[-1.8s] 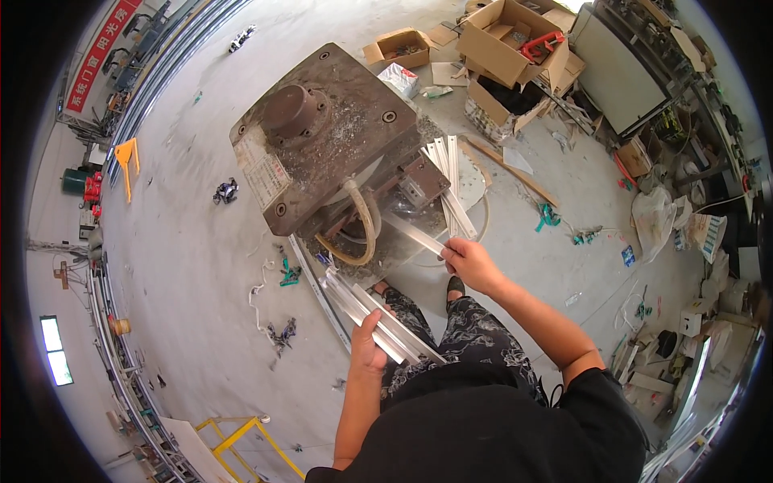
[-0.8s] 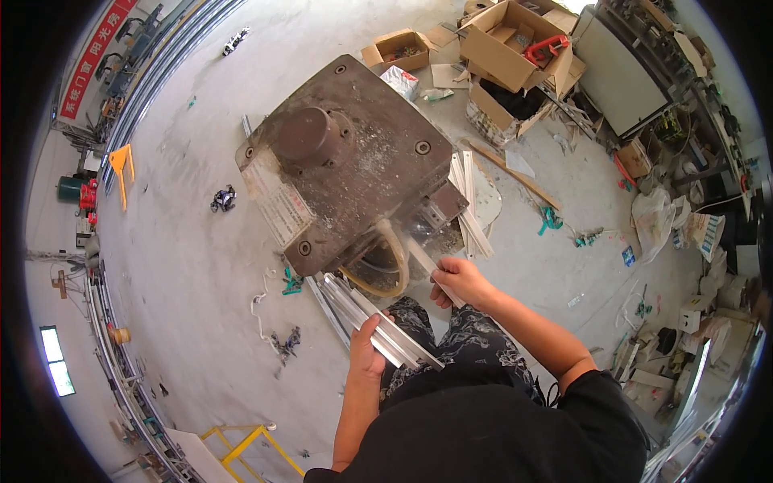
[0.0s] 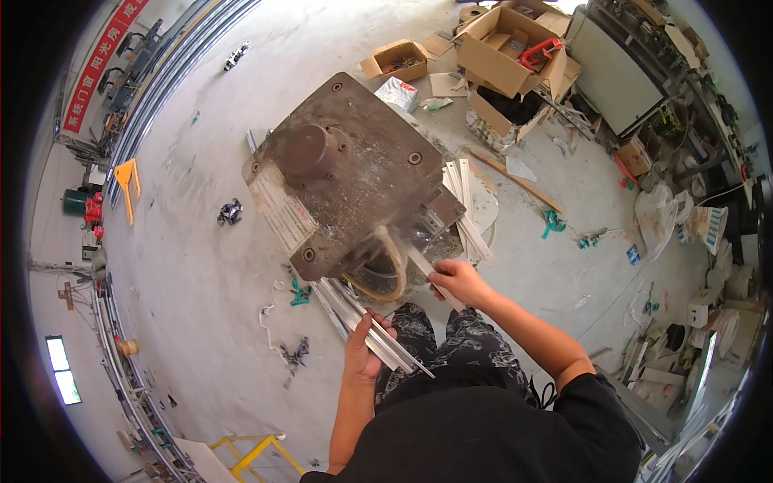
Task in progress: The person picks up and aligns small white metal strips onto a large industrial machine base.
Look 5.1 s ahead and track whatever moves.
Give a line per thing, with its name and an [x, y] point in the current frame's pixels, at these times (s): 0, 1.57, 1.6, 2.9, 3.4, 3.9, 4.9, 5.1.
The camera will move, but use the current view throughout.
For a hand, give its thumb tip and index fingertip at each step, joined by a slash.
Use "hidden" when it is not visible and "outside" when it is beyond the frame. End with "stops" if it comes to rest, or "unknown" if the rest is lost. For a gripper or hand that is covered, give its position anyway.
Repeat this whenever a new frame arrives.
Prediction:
bundle of white metal strips: [366, 326] [412, 348] [412, 348] [374, 331] [364, 320] [397, 333] stops
white metal strip: [435, 277] [450, 292] [450, 292] [428, 267] [432, 264] [419, 259] [481, 198] [480, 204]
left hand: [367, 318]/[372, 314] [416, 342]/[421, 341] [415, 343]/[421, 341] [373, 322]/[379, 320] [372, 320]/[377, 312] [410, 332]/[411, 322] [420, 330]/[413, 314] [418, 326]/[411, 312]
right hand: [432, 277]/[434, 284] [446, 297]/[441, 284] [445, 297]/[438, 284] [431, 270]/[428, 277] [434, 269]/[433, 276] [426, 265]/[425, 273] [489, 210]/[493, 208] [483, 228]/[489, 220]

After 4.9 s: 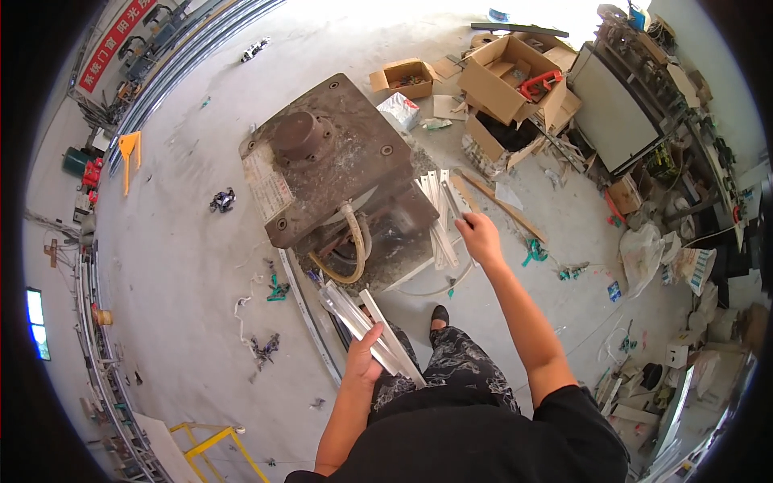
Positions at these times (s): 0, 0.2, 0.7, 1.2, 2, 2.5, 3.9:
bundle of white metal strips: [367, 331] [365, 328] [355, 324] [356, 331] [342, 324] [342, 314] [376, 327]
white metal strip: hidden hidden [400, 285] [401, 261] [397, 267] [392, 266] [400, 269]
left hand: [382, 328]/[378, 313] [381, 324]/[376, 311] [367, 319]/[366, 318] [365, 323]/[365, 322] [355, 320]/[350, 317] [354, 310]/[357, 313] [367, 312]/[387, 321]
right hand: [463, 222]/[467, 221] [454, 237]/[461, 230] [419, 311]/[416, 298] [419, 277]/[421, 271] [409, 287]/[418, 287] [397, 283]/[405, 278] [400, 271]/[405, 265]

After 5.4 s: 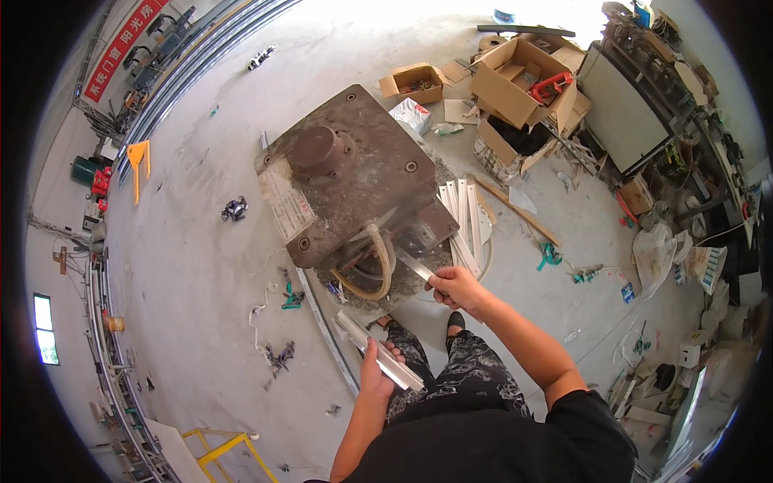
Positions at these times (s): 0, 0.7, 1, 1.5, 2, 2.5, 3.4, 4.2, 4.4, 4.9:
bundle of white metal strips: [378, 353] [343, 324] [338, 317] [357, 330] [385, 346] [388, 344] [383, 331] [388, 335] [387, 338] [373, 340]
white metal strip: [424, 273] [414, 273] [427, 278] [412, 269] [410, 272] [414, 272] [465, 223] stops
white metal strip: hidden hidden hidden hidden hidden hidden hidden hidden [418, 334] [424, 275]
left hand: [368, 339]/[384, 345] [340, 317]/[352, 317] [346, 316]/[349, 312] [367, 330]/[368, 325] [392, 347]/[395, 340] [400, 349]/[394, 332] [401, 336]/[407, 329] [402, 340]/[404, 328] [402, 340]/[404, 330] [381, 337]/[385, 330]
right hand: [430, 279]/[429, 291] [413, 279]/[413, 293] [421, 276]/[419, 290] [414, 276]/[413, 289] [413, 283]/[412, 295] [421, 285]/[424, 289] [418, 359]/[427, 349] [423, 361]/[429, 355] [434, 349]/[433, 352] [445, 291]/[451, 299]

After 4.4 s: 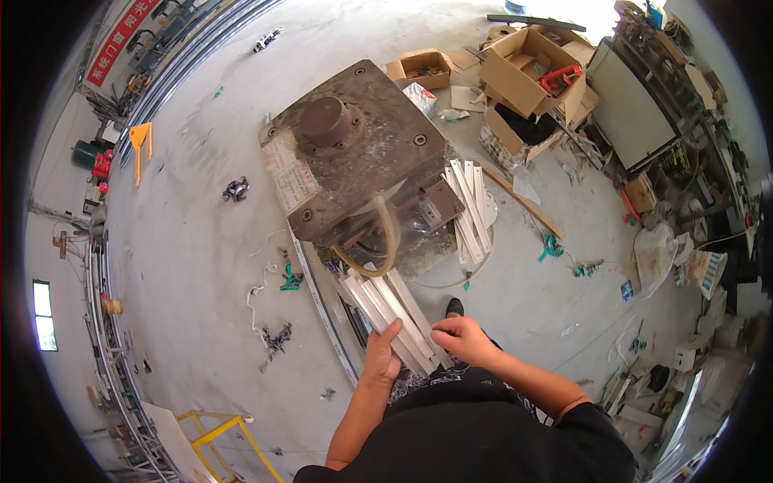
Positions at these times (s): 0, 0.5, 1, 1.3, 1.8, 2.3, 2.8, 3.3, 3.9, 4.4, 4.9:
bundle of white metal strips: [386, 320] [372, 321] [374, 322] [359, 311] [323, 290] [359, 317] [372, 343] [370, 342] [368, 342] [367, 331] [353, 316]
white metal strip: [419, 316] [427, 256] [415, 258] [418, 258] [424, 262] [418, 256] [427, 266] [431, 295] [427, 263] [419, 261] [413, 257]
left hand: [402, 322]/[405, 312] [381, 319]/[385, 311] [383, 318]/[386, 311] [367, 309]/[372, 303] [333, 289]/[335, 281] [370, 318]/[370, 308] [382, 340]/[383, 331] unknown
right hand: [435, 332]/[434, 336] [447, 274]/[454, 282] [424, 274]/[431, 279] [425, 272]/[432, 282] [429, 272]/[434, 283] [423, 263]/[431, 267] [414, 251]/[418, 246] [448, 297]/[437, 294] [433, 270]/[427, 259] [428, 276]/[424, 272] [421, 266]/[418, 263]

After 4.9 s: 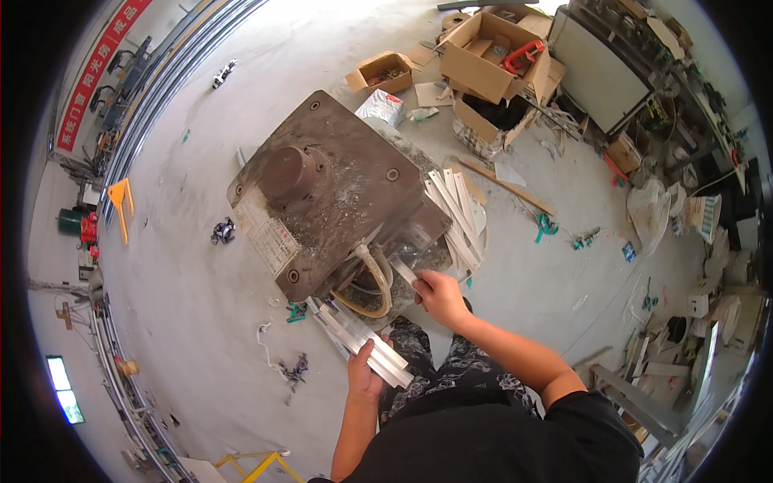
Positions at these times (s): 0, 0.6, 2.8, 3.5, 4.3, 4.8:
bundle of white metal strips: [364, 345] [331, 330] [408, 343] [396, 349] [380, 341] [358, 339]
left hand: [371, 343]/[376, 336] [339, 330]/[343, 321] [427, 343]/[427, 334] [404, 344]/[409, 339] [391, 338]/[395, 335] [360, 327]/[363, 326]
right hand: [419, 285]/[416, 282] [421, 281]/[423, 289] [437, 350]/[444, 336] [445, 292]/[437, 273] [418, 293]/[425, 298] [422, 295]/[427, 299]

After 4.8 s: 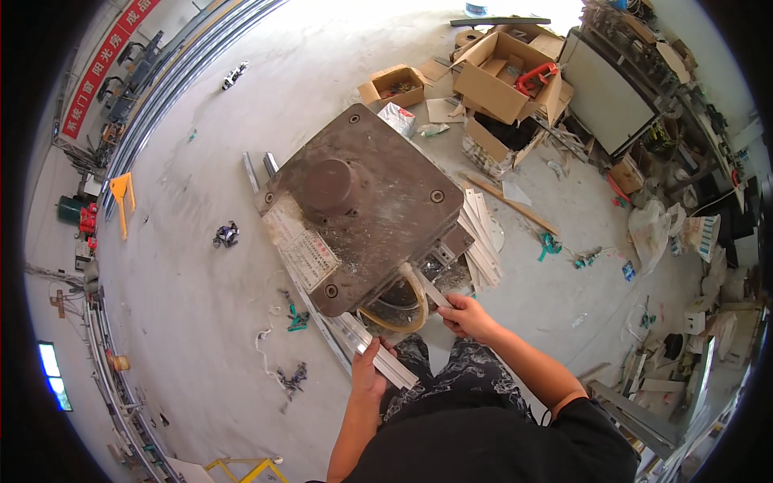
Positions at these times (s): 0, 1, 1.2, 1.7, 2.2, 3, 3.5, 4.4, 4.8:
bundle of white metal strips: [372, 351] [413, 377] [417, 380] [413, 380] [406, 378] [377, 368] [378, 360] [370, 344] [353, 333]
white metal strip: [437, 297] [435, 296] [433, 295] [455, 325] [443, 288] [442, 281] [434, 286] [447, 291] [441, 291]
left hand: [375, 340]/[377, 339] [419, 370]/[418, 367] [422, 372]/[427, 370] [418, 373]/[423, 371] [411, 370]/[415, 367] [382, 358]/[387, 356] [385, 353]/[388, 354] [385, 343]/[383, 337] [368, 333]/[364, 326]
right hand: [440, 309]/[443, 314] [427, 285]/[429, 280] [428, 290]/[429, 281] [453, 331]/[456, 327] [448, 295]/[441, 285] [447, 292]/[449, 299] [451, 294]/[454, 299] [439, 294]/[442, 302] [444, 293]/[443, 301]

